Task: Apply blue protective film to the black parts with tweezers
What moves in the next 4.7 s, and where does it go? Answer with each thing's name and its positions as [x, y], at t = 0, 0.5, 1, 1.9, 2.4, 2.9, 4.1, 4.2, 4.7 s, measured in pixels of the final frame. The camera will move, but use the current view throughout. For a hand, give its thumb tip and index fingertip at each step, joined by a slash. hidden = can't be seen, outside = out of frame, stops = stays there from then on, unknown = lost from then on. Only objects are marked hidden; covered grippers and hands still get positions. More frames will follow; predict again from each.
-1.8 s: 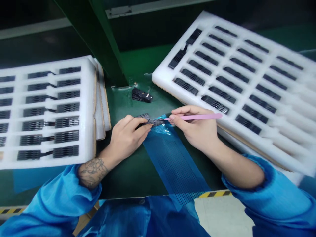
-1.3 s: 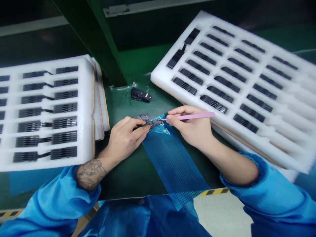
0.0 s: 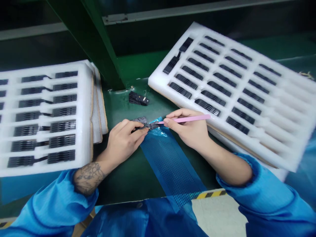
pink tweezers: [183, 120] [167, 120] [168, 121] [169, 134] [171, 130] [170, 131] [184, 119] [184, 119] [180, 118]
blue protective film sheet: [170, 165] [170, 165] [170, 165] [165, 159] [165, 159] [166, 158] [173, 162] stops
left hand: [144, 133]/[146, 131] [144, 135]/[148, 133] [133, 126]/[137, 123] [146, 141]/[143, 133] [146, 141]/[144, 136] [146, 140]/[144, 136] [145, 139]/[147, 132] [143, 138]/[146, 132] [142, 137]/[145, 134]
right hand: [162, 120]/[165, 118] [158, 132]/[161, 129] [161, 128]/[164, 130] [158, 142]/[157, 134] [156, 136]/[155, 132] [155, 137]/[155, 134] [164, 119]/[167, 121] [164, 119]/[167, 121] [162, 118]/[164, 120]

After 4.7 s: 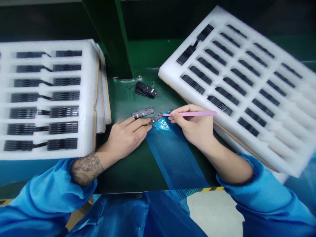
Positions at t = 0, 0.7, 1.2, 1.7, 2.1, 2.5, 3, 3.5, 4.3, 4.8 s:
pink tweezers: [190, 114] [189, 113] [190, 114] [181, 118] [177, 119] [178, 118] [184, 124] [180, 124] stops
left hand: [147, 131]/[150, 128] [148, 130]/[150, 128] [148, 131]/[151, 128] [148, 131]/[150, 128] [139, 126]/[143, 123] [147, 133]/[151, 128] [152, 136]/[150, 127] stops
right hand: [171, 112]/[172, 114] [171, 112]/[172, 114] [171, 112]/[172, 114] [168, 123]/[167, 118] [165, 125]/[167, 124] [169, 122]/[166, 118] [166, 132]/[166, 125] [161, 131]/[162, 127] stops

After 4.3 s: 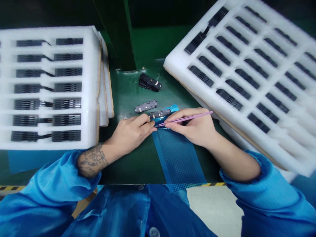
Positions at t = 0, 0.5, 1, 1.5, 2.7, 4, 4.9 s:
pink tweezers: [185, 119] [185, 119] [185, 119] [184, 120] [198, 108] [199, 108] [210, 107]
blue protective film sheet: [178, 149] [178, 149] [178, 149] [178, 149] [182, 154] stops
right hand: [165, 125]/[166, 122] [165, 125]/[166, 122] [165, 125]/[165, 122] [164, 126]/[165, 123] [177, 107]/[180, 110] [176, 107]/[180, 110] [185, 107]/[184, 103]

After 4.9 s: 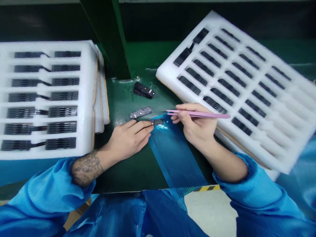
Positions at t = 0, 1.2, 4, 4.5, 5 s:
pink tweezers: [197, 114] [172, 120] hidden [165, 118] [186, 147]
stack of black parts: hidden hidden outside [12, 166] [124, 178]
left hand: [148, 134]/[153, 127] [138, 109]/[139, 102] outside unknown
right hand: [176, 113]/[175, 110] [162, 127]/[162, 121] unknown

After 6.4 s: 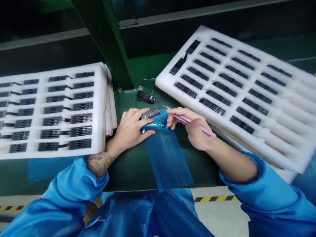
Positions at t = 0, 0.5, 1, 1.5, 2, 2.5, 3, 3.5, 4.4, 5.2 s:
pink tweezers: [190, 122] [184, 124] [181, 120] [179, 120] [179, 119] [178, 120] [189, 112] [187, 111] [187, 111] [183, 121]
stack of black parts: [150, 114] [152, 117] [154, 120] [154, 120] [154, 120] [154, 120] [156, 120] [156, 121] [157, 120] [153, 119]
left hand: [153, 131]/[153, 120] [153, 130]/[154, 122] [154, 130]/[155, 125] [154, 130]/[155, 126] [154, 130]/[155, 126] [154, 130]/[154, 126] [154, 129]/[152, 124] [153, 126]/[153, 125] [153, 126]/[153, 126] [148, 123]/[150, 125]
right hand: [192, 122]/[167, 116] [164, 129]/[162, 124] [161, 126]/[164, 123] [160, 126]/[162, 124] [160, 125]/[163, 124] [160, 125]/[163, 124] [168, 114]/[171, 115] [166, 113]/[169, 114] [167, 112]/[170, 113] [172, 122]/[167, 121]

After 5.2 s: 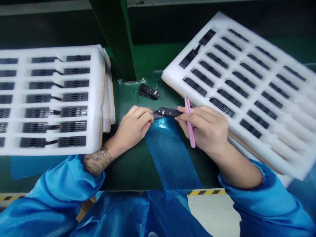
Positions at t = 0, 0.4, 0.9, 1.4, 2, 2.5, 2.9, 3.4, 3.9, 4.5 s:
pink tweezers: [190, 121] [200, 126] [187, 123] [185, 122] [197, 112] [195, 113] [194, 113] [194, 113] [196, 112] [181, 121]
blue protective film sheet: [172, 157] [172, 157] [166, 154] [166, 154] [175, 157] stops
stack of black parts: [156, 116] [156, 117] [157, 119] [157, 119] [157, 118] [159, 118] [159, 119] [159, 118] [159, 118] [161, 121]
left hand: [151, 121]/[152, 122] [158, 134]/[157, 124] [157, 131]/[158, 125] [157, 131]/[157, 124] [158, 135]/[157, 125] [154, 125]/[157, 122] stops
right hand: [176, 121]/[172, 120] [184, 127]/[173, 112] [166, 129]/[166, 124] [165, 128]/[164, 124] [174, 112]/[176, 113] [173, 112]/[173, 113] [173, 112]/[173, 113] [172, 112]/[173, 113] [172, 112]/[173, 113] [170, 124]/[167, 115]

